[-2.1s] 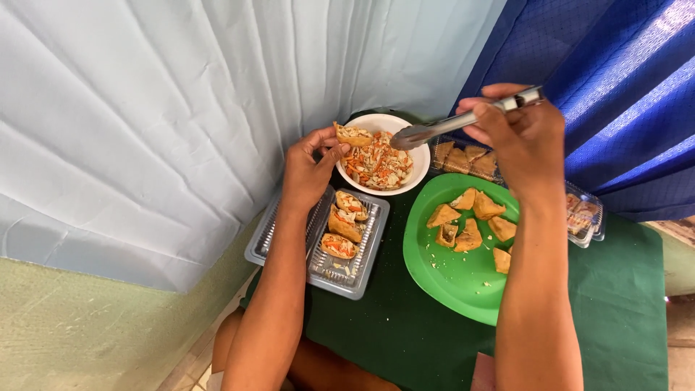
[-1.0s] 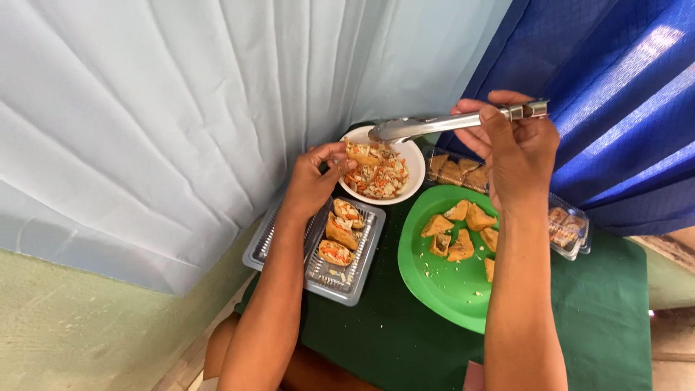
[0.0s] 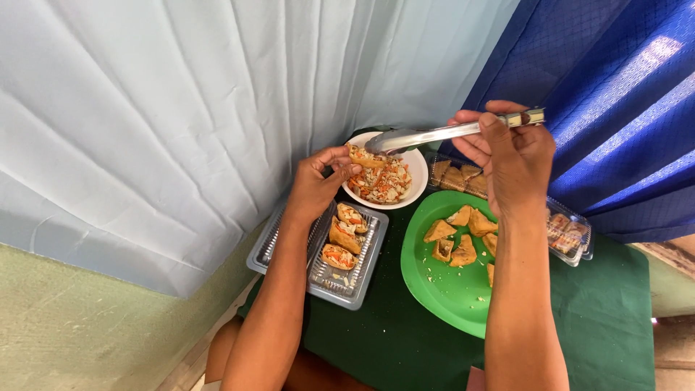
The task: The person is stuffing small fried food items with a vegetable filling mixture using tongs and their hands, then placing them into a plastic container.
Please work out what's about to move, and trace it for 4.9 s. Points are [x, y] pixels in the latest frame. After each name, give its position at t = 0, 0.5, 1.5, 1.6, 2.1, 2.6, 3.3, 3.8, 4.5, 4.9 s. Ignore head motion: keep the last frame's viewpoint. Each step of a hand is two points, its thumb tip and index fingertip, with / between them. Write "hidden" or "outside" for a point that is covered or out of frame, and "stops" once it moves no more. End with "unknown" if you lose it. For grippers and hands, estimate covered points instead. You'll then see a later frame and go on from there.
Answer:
metal tongs: [453, 131] [444, 134] [464, 133] [464, 134] [451, 139] [431, 153] [447, 149] [454, 140] [447, 134] [443, 135]
right hand: [490, 114]/[493, 107] [473, 118]/[475, 111] [498, 118]/[504, 108] [494, 121]/[500, 109] [480, 123]/[484, 113] [436, 143]/[446, 134] [459, 134]/[465, 124] [475, 133]/[486, 111] [482, 120]/[484, 111] [477, 120]/[477, 114]

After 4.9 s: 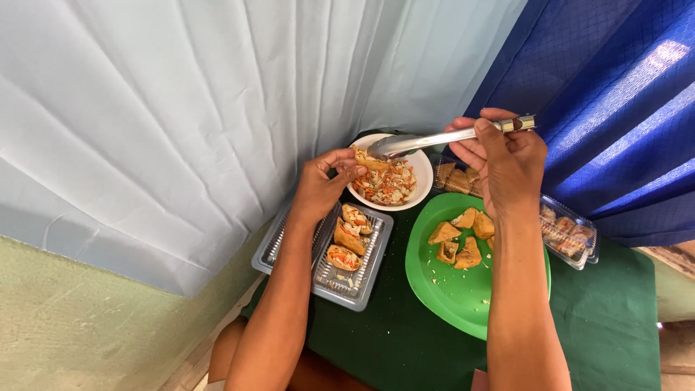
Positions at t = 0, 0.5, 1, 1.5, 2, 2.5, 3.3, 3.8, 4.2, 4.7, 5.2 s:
metal tongs: [451, 136] [468, 143] [430, 157] [433, 157] [473, 135] [466, 136] [462, 136] [452, 136] [458, 134] [461, 137] [468, 143]
right hand: [485, 121]/[485, 116] [493, 126]/[500, 120] [436, 148]/[446, 140] [437, 147]/[444, 136] [503, 122]/[509, 110] [498, 125]/[506, 112] [495, 125]/[499, 115] [485, 121]/[488, 112] [493, 120]/[495, 111] [494, 124]/[498, 113] [487, 126]/[495, 119]

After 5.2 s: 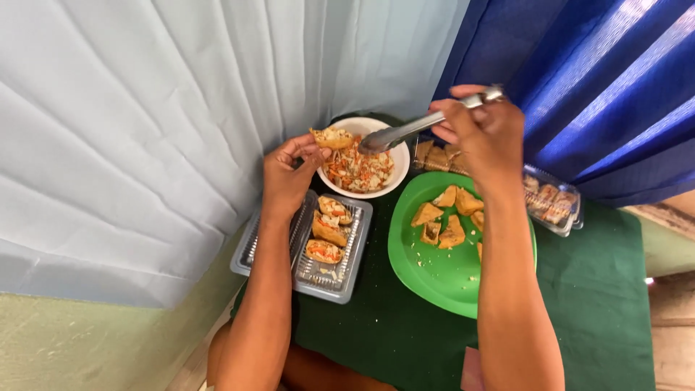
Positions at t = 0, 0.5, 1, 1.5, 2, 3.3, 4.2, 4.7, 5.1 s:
metal tongs: [430, 119] [401, 131] [438, 106] [431, 112] [401, 134] [424, 110] [441, 108] [392, 135] [397, 140]
right hand: [446, 99]/[455, 91] [403, 122]/[410, 109] [465, 92]/[474, 75] [458, 93]/[464, 80] [408, 123]/[416, 114] [444, 101]/[454, 80] [473, 89]/[475, 88] [391, 128]/[401, 112] [395, 135]/[404, 121]

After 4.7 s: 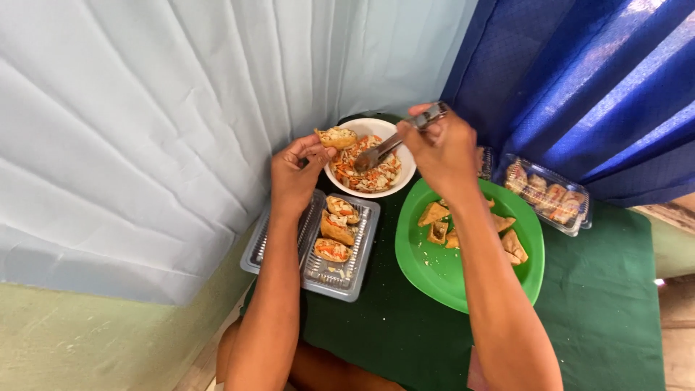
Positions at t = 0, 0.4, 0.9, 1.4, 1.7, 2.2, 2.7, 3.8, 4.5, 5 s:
metal tongs: [400, 137] [405, 141] [448, 108] [431, 110] [425, 115] [452, 115] [412, 135] [438, 109] [432, 119] [420, 129]
stuffed fried tofu pocket: [336, 138] [341, 140] [348, 146] [349, 147] [350, 146] [344, 141] [340, 139] [350, 146] [340, 140] [337, 137]
left hand: [337, 150]/[325, 139] [341, 153]/[328, 143] [343, 161]/[336, 144] [344, 160]/[336, 146] [346, 157]/[338, 145] [343, 152]/[330, 141] [341, 151]/[328, 140] [344, 157]/[335, 143] [340, 153]/[330, 140] [337, 149]/[325, 137]
right hand: [399, 129]/[409, 114] [403, 136]/[412, 122] [474, 89]/[483, 78] [456, 95]/[466, 80] [446, 100]/[457, 85] [467, 102]/[480, 84] [410, 131]/[420, 111] [462, 96]/[471, 80] [443, 116]/[459, 85] [426, 118]/[437, 108]

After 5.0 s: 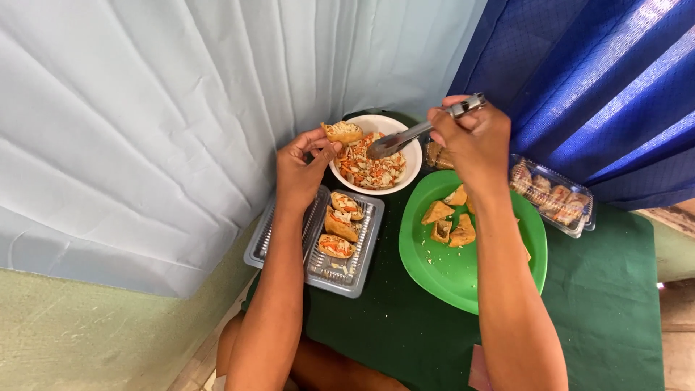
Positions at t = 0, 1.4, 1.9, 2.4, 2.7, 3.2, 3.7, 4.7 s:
metal tongs: [426, 126] [424, 128] [455, 116] [421, 128] [449, 118] [432, 110] [436, 121] [452, 117]
stuffed fried tofu pocket: [342, 133] [344, 135] [344, 134] [343, 133] [345, 134] [352, 142] [348, 137] [348, 137]
right hand: [432, 114]/[444, 105] [429, 118]/[439, 107] [469, 97]/[483, 90] [423, 117]/[436, 106] [462, 99]/[474, 89] [456, 95]/[467, 79] [449, 103]/[461, 94] [470, 98]/[481, 96]

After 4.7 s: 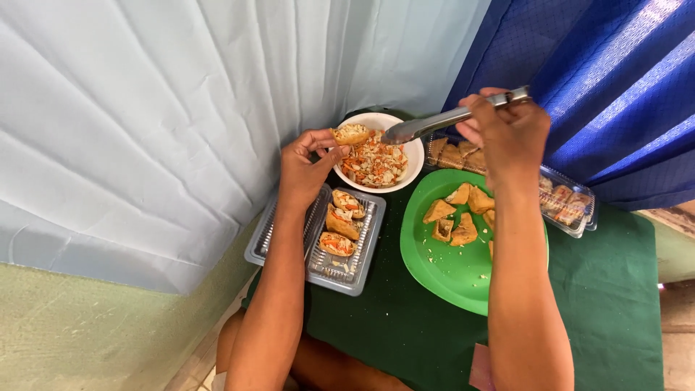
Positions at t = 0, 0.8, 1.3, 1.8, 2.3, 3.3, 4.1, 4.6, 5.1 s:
metal tongs: [455, 115] [441, 102] [429, 112] [429, 111] [422, 125] [431, 110] [428, 115] [439, 117] [408, 130]
right hand: [473, 96]/[485, 94] [479, 83]/[482, 80] [456, 93]/[464, 89] [464, 90]/[466, 90] [436, 111]/[447, 108] [459, 90]/[465, 88] [453, 97]/[461, 95] [451, 100]/[462, 93] [412, 123]/[422, 108]

